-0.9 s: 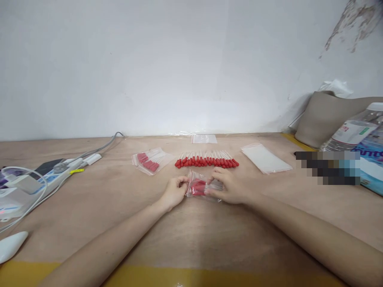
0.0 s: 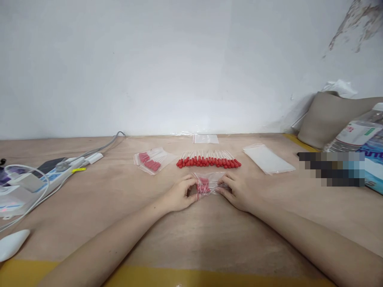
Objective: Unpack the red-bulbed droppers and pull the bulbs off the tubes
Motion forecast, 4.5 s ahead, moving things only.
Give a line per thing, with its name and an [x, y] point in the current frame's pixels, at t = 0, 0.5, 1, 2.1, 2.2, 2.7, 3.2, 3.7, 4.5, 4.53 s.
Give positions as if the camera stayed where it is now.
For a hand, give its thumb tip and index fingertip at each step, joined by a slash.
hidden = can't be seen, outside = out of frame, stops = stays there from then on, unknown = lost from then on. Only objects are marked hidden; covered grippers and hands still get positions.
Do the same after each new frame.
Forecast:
bunch of red-bulbed droppers: hidden hidden [198, 186] [196, 183] [196, 183] [180, 177] [180, 182] [181, 182] [178, 182] [178, 183]
left hand: [201, 195]/[204, 188] [199, 189]/[201, 190] [194, 187]/[197, 188] [189, 186]/[193, 186] [190, 187]/[195, 187] [177, 177]/[175, 173] [175, 188]/[177, 178] [179, 188]/[184, 178] [177, 183]/[177, 180] [176, 183]/[177, 180]

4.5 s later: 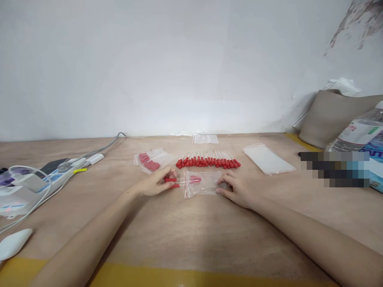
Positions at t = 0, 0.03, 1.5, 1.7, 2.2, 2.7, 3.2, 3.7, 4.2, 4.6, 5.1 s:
bunch of red-bulbed droppers: [177, 183] [177, 183] [186, 151] [184, 151] [182, 152] [177, 156] [179, 160] [179, 160] [179, 160] hidden hidden
pair of red-bulbed droppers: [200, 180] [200, 180] [200, 180] [200, 180] [200, 180] [200, 180] [200, 180] [197, 182] [185, 177] [183, 146] [181, 159]
left hand: [175, 184]/[176, 181] [175, 184]/[176, 180] [187, 154]/[186, 153] [186, 154]/[183, 153] [182, 155]/[179, 152] [177, 156]/[176, 159] [188, 183]/[191, 179] [189, 186]/[189, 182] [178, 173]/[175, 170] [181, 148]/[180, 145] [212, 162]/[213, 157]

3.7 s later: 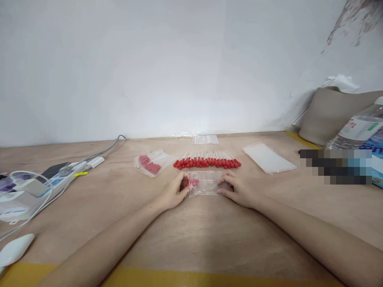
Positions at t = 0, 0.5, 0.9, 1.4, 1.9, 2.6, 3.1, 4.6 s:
clear zip bag: [205, 183] [204, 184] [204, 183] [207, 184] [208, 185] [209, 191] [263, 153] [265, 155]
clear zip bag: [156, 163] [156, 163] [156, 163] [156, 163] [156, 163] [156, 163] [157, 163] [220, 193]
pair of red-bulbed droppers: [197, 183] [186, 178] [183, 147] [181, 160] [181, 160] hidden hidden hidden
left hand: [190, 187]/[190, 183] [179, 174]/[176, 172] [180, 149]/[179, 146] [212, 162]/[213, 157] [197, 198]/[206, 184] [180, 174]/[184, 166] [148, 177]/[152, 172] [204, 181]/[204, 182]
right hand: [220, 191]/[219, 186] [220, 191]/[219, 187] [220, 190]/[219, 186] [221, 191]/[220, 187] [221, 193]/[219, 186] [218, 187]/[223, 184] [271, 149]/[275, 153] [222, 184]/[223, 173]

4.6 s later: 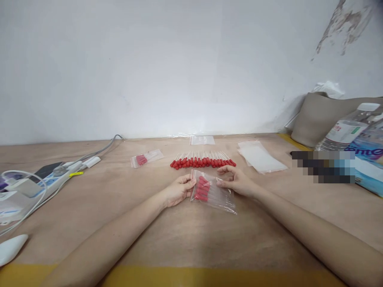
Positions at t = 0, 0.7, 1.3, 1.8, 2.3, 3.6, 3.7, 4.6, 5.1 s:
clear zip bag: [214, 192] [213, 192] [214, 197] [213, 198] [215, 206] [207, 187] [207, 187] [209, 186] [210, 186]
left hand: [199, 181]/[199, 182] [203, 191]/[198, 189] [200, 192]/[195, 191] [203, 187]/[193, 188] [201, 188]/[193, 189] [194, 190]/[202, 187] [195, 189]/[203, 186] [200, 197]/[204, 192] [196, 193]/[199, 191]
right hand: [217, 183]/[218, 173] [202, 187]/[191, 185] [199, 186]/[200, 190] [199, 185]/[199, 187] [199, 184]/[199, 188] [219, 196]/[218, 190] [219, 195]/[218, 190] stops

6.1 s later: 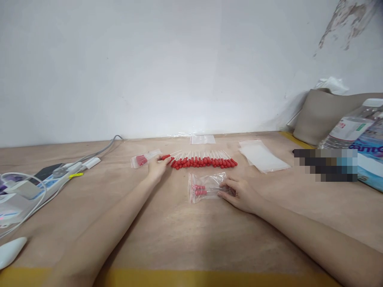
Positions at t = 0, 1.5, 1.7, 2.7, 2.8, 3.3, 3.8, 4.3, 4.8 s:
pair of red-bulbed droppers: [206, 191] [206, 191] [205, 191] [173, 177] [156, 156] [167, 160] [167, 163] stops
left hand: [172, 157]/[169, 157] [168, 174]/[171, 168] [195, 192]/[200, 187] [168, 176]/[170, 174] [152, 160]/[152, 158] [168, 161]/[166, 158] [163, 160]/[165, 161] [201, 190]/[210, 179] [197, 206]/[202, 182]
right hand: [221, 193]/[220, 190] [221, 193]/[219, 189] [220, 193]/[217, 189] [219, 194]/[215, 187] [219, 194]/[215, 188] [220, 194]/[215, 188] [219, 194]/[214, 185] [215, 195]/[208, 178] [221, 207]/[212, 189]

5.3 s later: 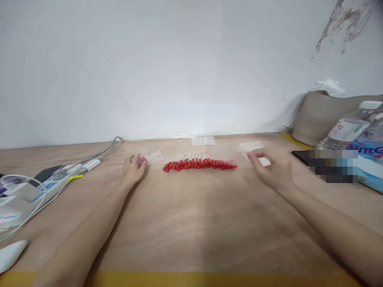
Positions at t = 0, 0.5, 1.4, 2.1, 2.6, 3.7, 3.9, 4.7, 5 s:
clear zip bag: [241, 155] [257, 154] [262, 157] stops
clear zip bag: [150, 158] [149, 159] [213, 195] [210, 199] [212, 204] [210, 218] [210, 217] [204, 191] [206, 191]
left hand: [145, 161]/[141, 155] [146, 163]/[145, 162] [204, 195]/[204, 198] [195, 190]/[194, 187] [196, 193]/[195, 188] [194, 191]/[189, 187] [191, 191]/[188, 188] [191, 191]/[197, 186] [196, 199]/[202, 187]
right hand: [252, 157]/[250, 159] [253, 157]/[259, 161] [220, 187]/[220, 178] [211, 189]/[208, 186] [194, 187]/[190, 190] [195, 191]/[198, 195] [195, 191]/[197, 197] [216, 198]/[217, 195] [216, 194]/[219, 192]

